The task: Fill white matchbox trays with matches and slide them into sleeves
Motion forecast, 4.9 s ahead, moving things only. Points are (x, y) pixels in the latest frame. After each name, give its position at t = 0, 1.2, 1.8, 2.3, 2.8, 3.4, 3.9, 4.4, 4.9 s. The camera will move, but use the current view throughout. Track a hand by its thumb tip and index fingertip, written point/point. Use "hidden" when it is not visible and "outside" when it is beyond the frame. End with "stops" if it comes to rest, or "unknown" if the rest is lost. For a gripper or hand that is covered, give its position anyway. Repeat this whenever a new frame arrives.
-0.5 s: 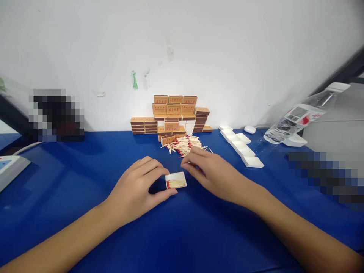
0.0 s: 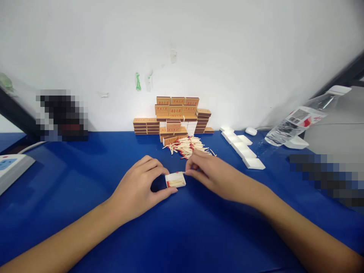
white matchbox tray: (175, 180) (175, 181) (177, 184) (177, 186) (178, 187) (178, 188) (178, 187) (176, 178) (178, 182)
small bunch of red-tipped matches: (181, 175) (177, 179) (178, 186) (177, 188) (178, 188) (177, 188) (177, 187) (176, 178) (178, 182)
single wooden match: hidden (192, 196) (192, 196) (192, 196) (192, 196) (192, 196) (192, 196) (189, 195) (183, 171)
left hand: (175, 188)/(170, 177) (176, 189)/(171, 179) (178, 192)/(173, 180) (178, 194)/(173, 182) (177, 195)/(174, 181) (178, 195)/(175, 184) (176, 195)/(173, 185) (172, 184)/(170, 176) (174, 189)/(173, 179)
right hand: (188, 170)/(189, 175) (187, 173)/(188, 178) (181, 180)/(180, 183) (178, 184)/(181, 187) (177, 185)/(176, 187) (176, 181)/(179, 182) (181, 182)/(182, 184) (192, 195)/(194, 198) (183, 173)/(179, 174)

